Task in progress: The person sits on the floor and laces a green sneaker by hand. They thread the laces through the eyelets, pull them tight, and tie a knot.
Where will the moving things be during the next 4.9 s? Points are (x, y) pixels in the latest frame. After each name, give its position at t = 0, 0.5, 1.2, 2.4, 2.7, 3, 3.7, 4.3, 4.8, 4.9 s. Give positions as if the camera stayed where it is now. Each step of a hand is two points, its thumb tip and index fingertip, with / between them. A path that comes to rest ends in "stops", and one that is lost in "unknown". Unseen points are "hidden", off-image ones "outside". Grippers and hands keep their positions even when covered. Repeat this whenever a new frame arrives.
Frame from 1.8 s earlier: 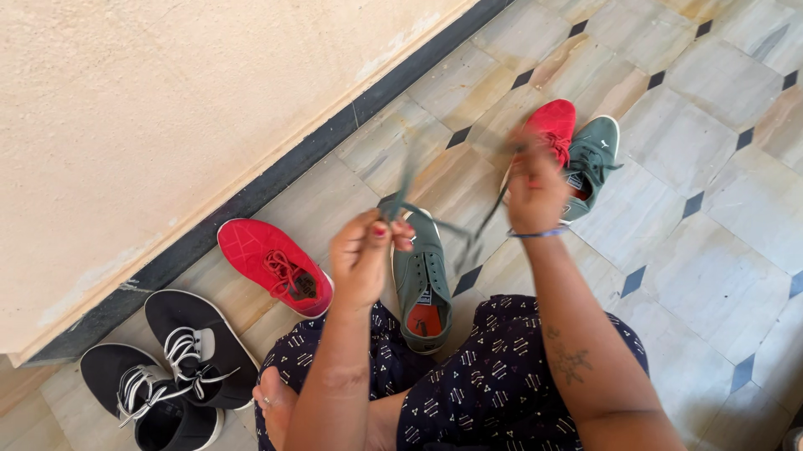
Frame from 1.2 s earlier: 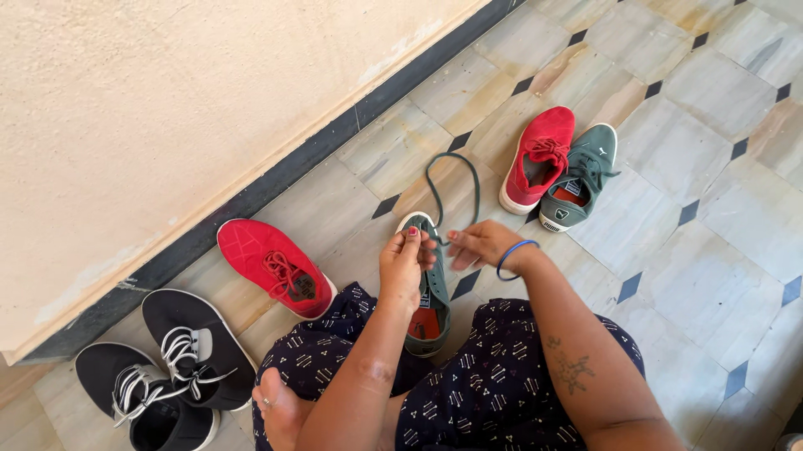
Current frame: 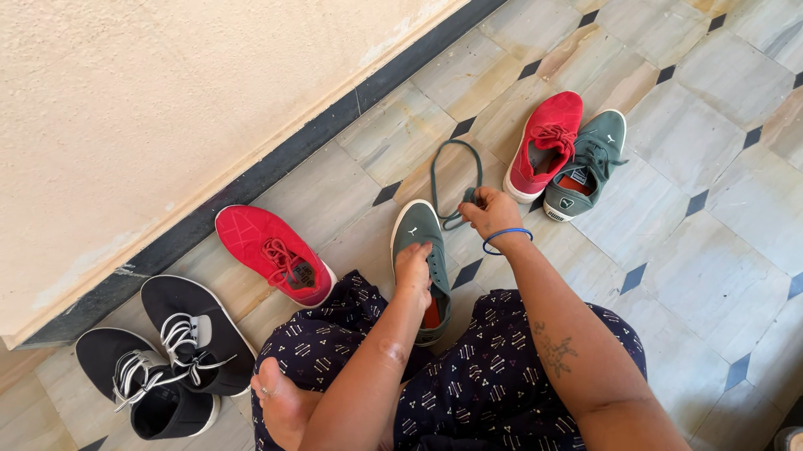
green sneaker: (424, 266) (431, 266) (423, 255) (388, 223) (388, 218) (439, 173) (382, 189) (424, 205) (421, 209) (415, 211)
green shoelace: (437, 190) (442, 194) (449, 187) (443, 201) (444, 200) (479, 201) (466, 203) (458, 147) (482, 212) (454, 144)
left hand: (429, 242)/(423, 243) (405, 240)/(413, 248) (433, 275)/(409, 286) (386, 229)/(394, 226) (377, 222)/(387, 218) (414, 221)/(418, 199) (393, 213)/(375, 198) (414, 222)/(420, 213) (417, 219)/(420, 209) (419, 219)/(422, 210)
right hand: (462, 206)/(465, 209) (471, 198)/(470, 174) (466, 190)/(464, 183) (474, 192)/(469, 187) (474, 191)/(469, 185) (511, 168)/(506, 163) (522, 163)/(521, 151) (495, 189)/(494, 179) (489, 186)/(490, 171) (491, 186)/(490, 171)

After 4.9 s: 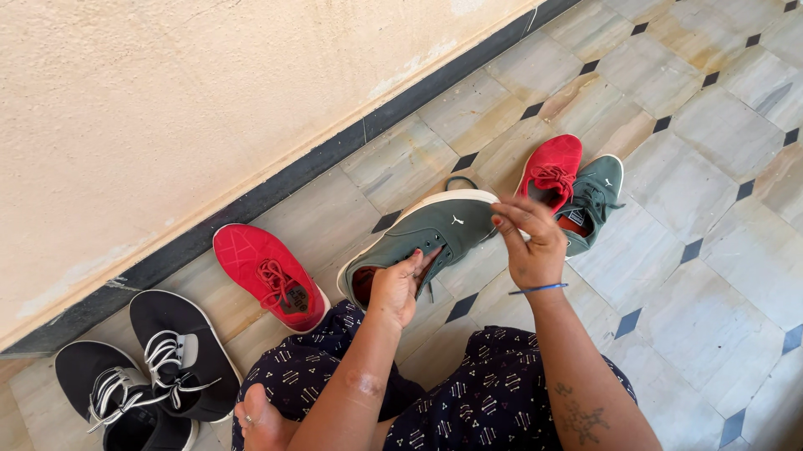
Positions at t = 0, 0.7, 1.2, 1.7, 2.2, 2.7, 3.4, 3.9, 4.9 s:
green sneaker: (420, 242) (428, 243) (427, 248) (421, 244) (424, 242) (421, 243) (414, 247) (400, 261) (405, 264)
green shoelace: (460, 179) (460, 178) (461, 177) (461, 178) (460, 177) (461, 178) (459, 181) (459, 184) (447, 210)
left hand: (421, 248)/(423, 240) (424, 253)/(436, 244) (432, 264)/(443, 257) (429, 250)/(426, 240) (429, 252)/(427, 242) (427, 250)/(426, 240) (426, 258)/(429, 252) (428, 264)/(430, 251) (428, 266)/(428, 258)
right hand: (495, 222)/(495, 207) (468, 241)/(460, 236) (468, 240)/(459, 234) (458, 246)/(451, 240) (459, 248)/(453, 240) (452, 246)/(454, 241) (460, 254)/(454, 246) (446, 263)/(447, 257) (447, 260)/(447, 256)

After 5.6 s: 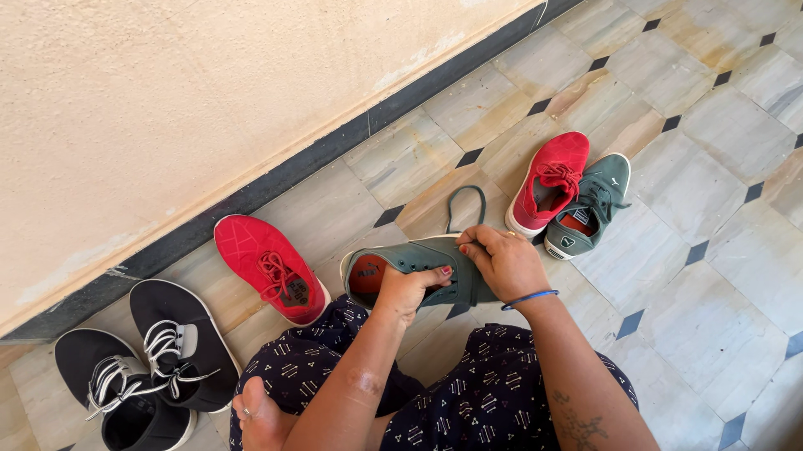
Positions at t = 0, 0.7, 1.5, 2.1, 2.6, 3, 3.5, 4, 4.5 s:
green sneaker: (419, 264) (431, 259) (422, 254) (420, 255) (428, 255) (426, 274) (419, 281) (421, 283) (428, 285)
green shoelace: (450, 210) (500, 262) (472, 195) (473, 195) (471, 195) (470, 229) (474, 232) stops
left hand: (447, 268)/(442, 260) (425, 248)/(431, 251) (424, 271)/(433, 261) (429, 281)/(435, 252) (441, 271)/(439, 250) (440, 286)/(441, 270) (422, 291)/(420, 280) (432, 292)/(431, 283) (443, 293)/(444, 289)
right hand: (463, 248)/(464, 243) (559, 207)/(555, 202) (457, 250)/(450, 246) (449, 256)/(451, 249) (456, 252)/(461, 246) (465, 283)/(450, 256) (466, 305)/(451, 270) stops

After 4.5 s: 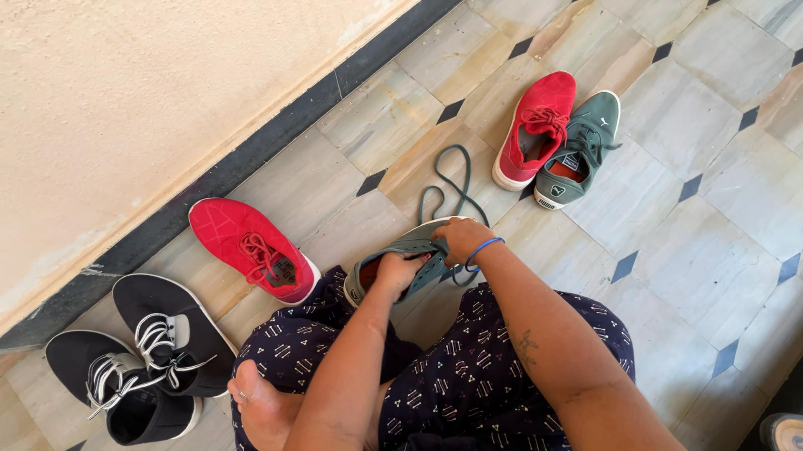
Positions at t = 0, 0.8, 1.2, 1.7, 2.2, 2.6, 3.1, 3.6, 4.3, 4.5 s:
green shoelace: (459, 194) (461, 192) (462, 193) (456, 186) (451, 184) (445, 190) (337, 236) (321, 245) (424, 193) (428, 191)
left hand: (429, 257)/(429, 252) (434, 258)/(419, 255) (437, 255)/(428, 249) (427, 248)/(429, 251) (410, 249)/(412, 247) (399, 224)/(408, 222) (237, 232)/(253, 225) (394, 208)/(385, 197) (422, 264)/(408, 257) (409, 251)/(408, 253)
right hand: (451, 268)/(433, 239) (448, 251)/(434, 250) (446, 255)/(431, 251) (452, 228)/(465, 199) (459, 223)/(470, 203) (458, 222)/(468, 203) (459, 225)/(468, 206) (435, 229)/(441, 225) (440, 233)/(435, 229) (446, 222)/(438, 216)

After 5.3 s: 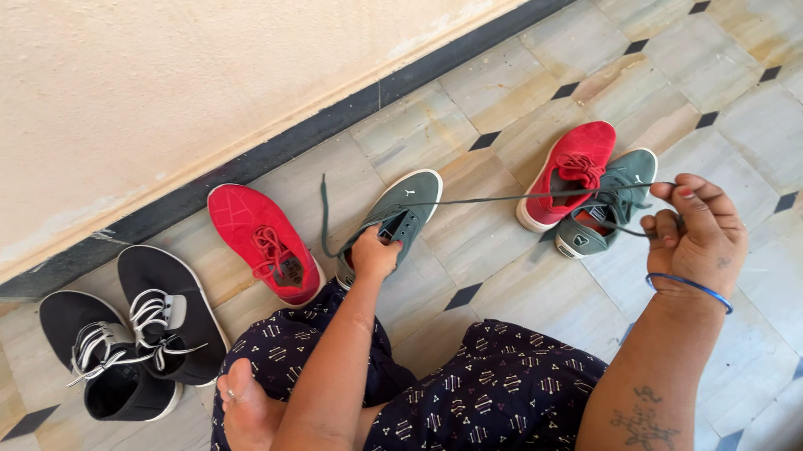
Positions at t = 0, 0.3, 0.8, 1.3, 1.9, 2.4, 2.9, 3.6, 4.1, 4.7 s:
green sneaker: (393, 223) (398, 223) (406, 233) (399, 240) (399, 240) (399, 240) (399, 240) (403, 239) (403, 249) (406, 245)
green shoelace: (514, 198) (526, 204) (546, 252) (483, 216) (480, 232) (468, 253) (462, 247) (463, 251) (463, 257) (463, 258)
left hand: (400, 244)/(381, 225) (402, 243)/(385, 227) (405, 254)/(395, 238) (476, 275)/(473, 225) (458, 251)/(462, 241) (447, 232)/(443, 224) (441, 220)/(437, 216) (410, 254)/(408, 250) (421, 266)/(409, 265) (430, 265)/(416, 252)
right hand: (679, 192)/(678, 182) (749, 207)/(772, 191) (782, 226)/outside (485, 235)/(485, 184) (464, 246)/(466, 217) (458, 239)/(454, 238) (471, 234)/(463, 221) (477, 231)/(473, 219) (477, 235)/(470, 225) (474, 239)/(467, 230)

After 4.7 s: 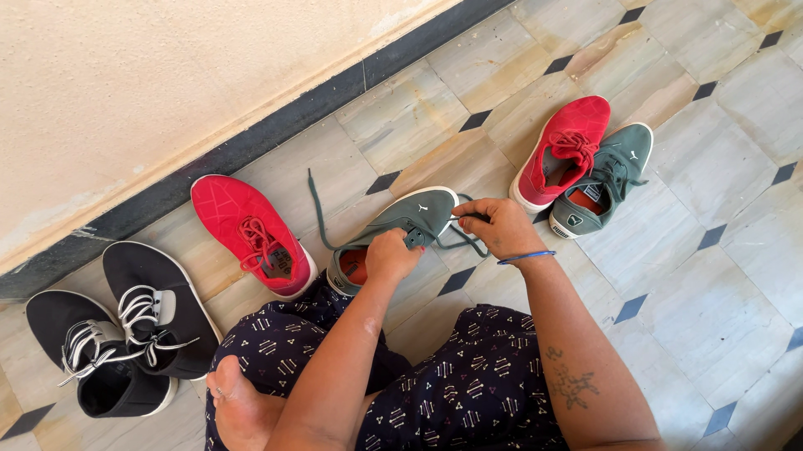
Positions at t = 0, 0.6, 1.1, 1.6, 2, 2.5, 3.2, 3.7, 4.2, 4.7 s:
green sneaker: (395, 232) (404, 228) (433, 208) (437, 214) (427, 224) (415, 243) (415, 245) (414, 249) (413, 253) (420, 260)
green shoelace: (454, 243) (459, 244) (445, 221) (450, 222) (442, 229) (436, 240) (442, 240) (443, 246) (445, 253) (433, 242)
left hand: (421, 251)/(406, 238) (417, 236)/(410, 228) (438, 223)/(434, 225) (442, 232)/(438, 229) (438, 239)/(432, 232) (433, 257)/(432, 250) (436, 256)/(440, 246) (436, 262)/(443, 253) (432, 264)/(436, 257) (413, 232)/(420, 230)
right hand: (464, 223)/(457, 214) (464, 229)/(458, 223) (459, 227)/(460, 220) (464, 221)/(463, 218) (458, 224)/(455, 226) (449, 243)/(446, 244) (454, 246)/(454, 237) (456, 249)/(451, 238) (469, 242)/(449, 229) (468, 241)/(446, 233)

